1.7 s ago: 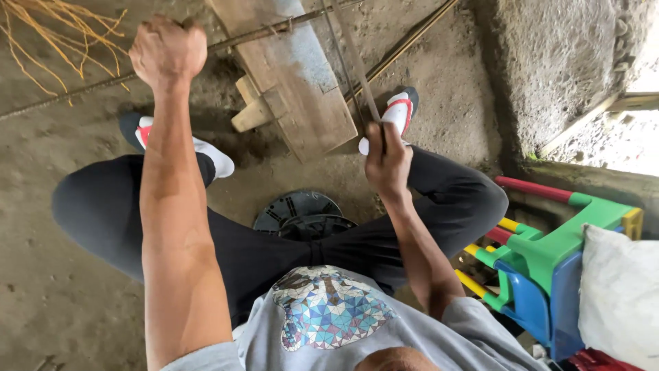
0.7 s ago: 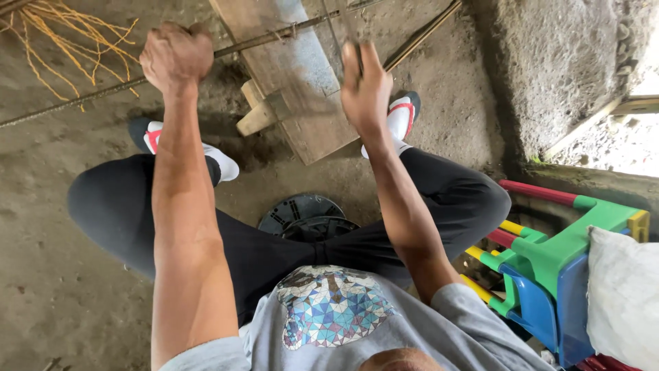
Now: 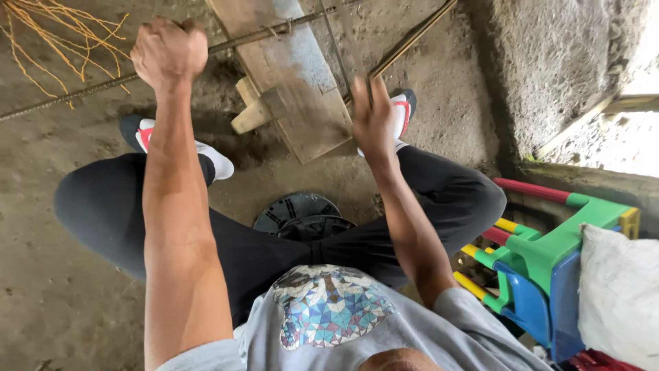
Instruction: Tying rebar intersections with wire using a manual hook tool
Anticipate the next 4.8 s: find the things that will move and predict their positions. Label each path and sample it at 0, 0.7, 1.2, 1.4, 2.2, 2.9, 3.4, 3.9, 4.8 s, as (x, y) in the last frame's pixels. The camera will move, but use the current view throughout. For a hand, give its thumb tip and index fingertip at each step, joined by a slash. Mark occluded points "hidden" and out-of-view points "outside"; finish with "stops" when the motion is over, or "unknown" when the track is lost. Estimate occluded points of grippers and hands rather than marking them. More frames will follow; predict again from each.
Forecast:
metal hacksaw: (345, 41) (354, 68) (355, 41) (358, 62) (345, 18) (346, 17) (343, 19) (348, 48) (349, 44)
right hand: (360, 84)/(353, 88) (369, 122)/(370, 133) (363, 90)/(363, 92) (372, 115)/(373, 122) (350, 43)/(346, 40) (350, 51)/(346, 52) (350, 48)/(346, 45) (358, 85)/(356, 86) (357, 76)/(353, 77)

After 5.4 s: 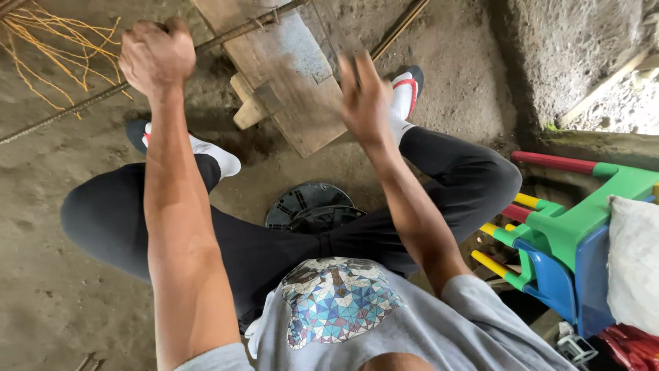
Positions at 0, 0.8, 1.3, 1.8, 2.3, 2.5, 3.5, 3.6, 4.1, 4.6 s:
metal hacksaw: (331, 28) (345, 58) (339, 42) (332, 12) (327, 6) (331, 14) (333, 13) outside (332, 12) (339, 44)
right hand: (345, 66)/(343, 68) (369, 116)/(368, 124) (357, 92)/(356, 93) (339, 39)/(335, 44) (333, 29)/(330, 26) (341, 46)/(339, 18) (345, 48)/(339, 51) (337, 19)/(332, 18) (347, 55)/(345, 64) (361, 105)/(362, 113)

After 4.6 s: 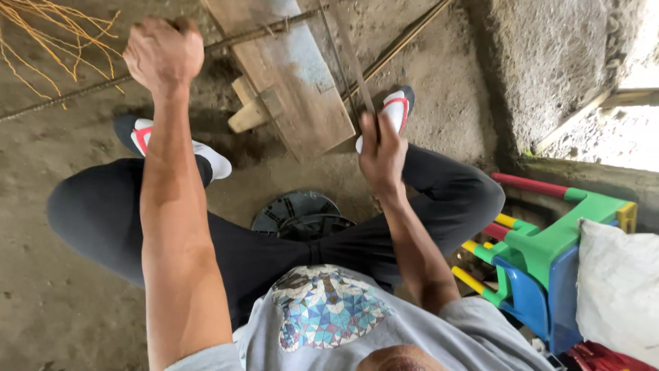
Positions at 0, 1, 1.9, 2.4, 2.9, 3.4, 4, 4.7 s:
metal hacksaw: (348, 62) (340, 30) (346, 54) (344, 41) (338, 8) outside outside (331, 3)
left hand: (179, 26)/(169, 39) (180, 27)/(171, 41) (181, 23)/(174, 41) (185, 24)/(186, 52) (183, 23)/(182, 47) (182, 22)/(183, 44) (185, 22)/(176, 40) (183, 23)/(175, 39)
right hand: (366, 121)/(365, 128) (354, 73)/(349, 69) (364, 110)/(362, 113) (370, 118)/(369, 130) (359, 68)/(356, 72) (351, 43)/(347, 44) (349, 45)/(346, 41) (348, 55)/(345, 58)

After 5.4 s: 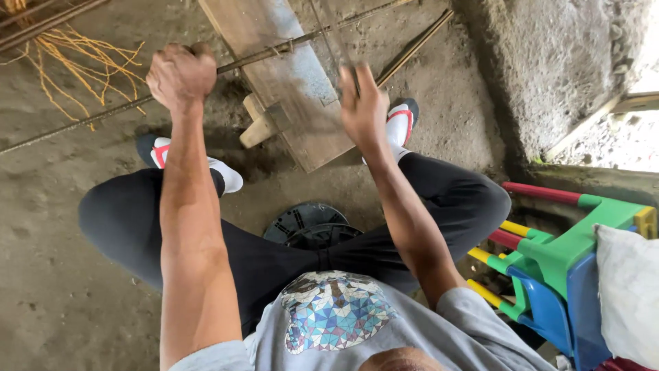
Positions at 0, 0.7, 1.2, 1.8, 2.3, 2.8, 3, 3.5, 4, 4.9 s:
metal hacksaw: (332, 34) (338, 51) (333, 28) (334, 24) (345, 55) (351, 71) (340, 29) (350, 64) (348, 75) (336, 33)
right hand: (346, 77)/(345, 81) (355, 101)/(352, 105) (343, 58)/(338, 57) (343, 53)/(340, 58) (364, 105)/(367, 119) (372, 128)/(375, 143) (350, 66)/(348, 73) (367, 117)/(371, 131) (372, 131)/(377, 147) (348, 65)/(343, 66)

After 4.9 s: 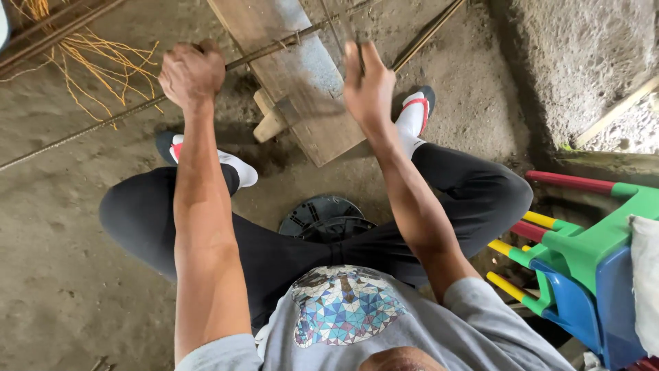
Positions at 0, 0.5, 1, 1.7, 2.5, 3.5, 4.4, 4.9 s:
metal hacksaw: (340, 23) (346, 48) (348, 61) (347, 29) outside (352, 46) outside outside
right hand: (353, 56)/(348, 57) (364, 97)/(367, 111) (377, 128)/(375, 140) (377, 105)/(378, 121) (359, 45)/(358, 59) (383, 111)/(381, 125) (363, 59)/(361, 73) (372, 71)/(371, 85)

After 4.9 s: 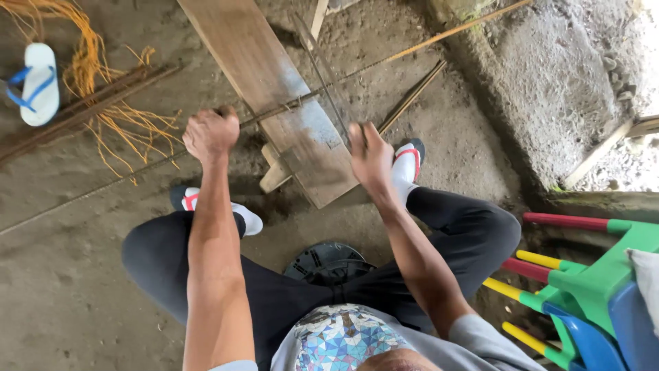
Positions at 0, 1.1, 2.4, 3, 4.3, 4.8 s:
metal hacksaw: (327, 76) (341, 101) (332, 88) (328, 91) (324, 86) (335, 105)
right hand: (357, 131)/(357, 142) (369, 158)/(373, 174) (359, 142)/(362, 155) (352, 140)/(353, 147) (344, 126)/(344, 133) (358, 153)/(362, 166)

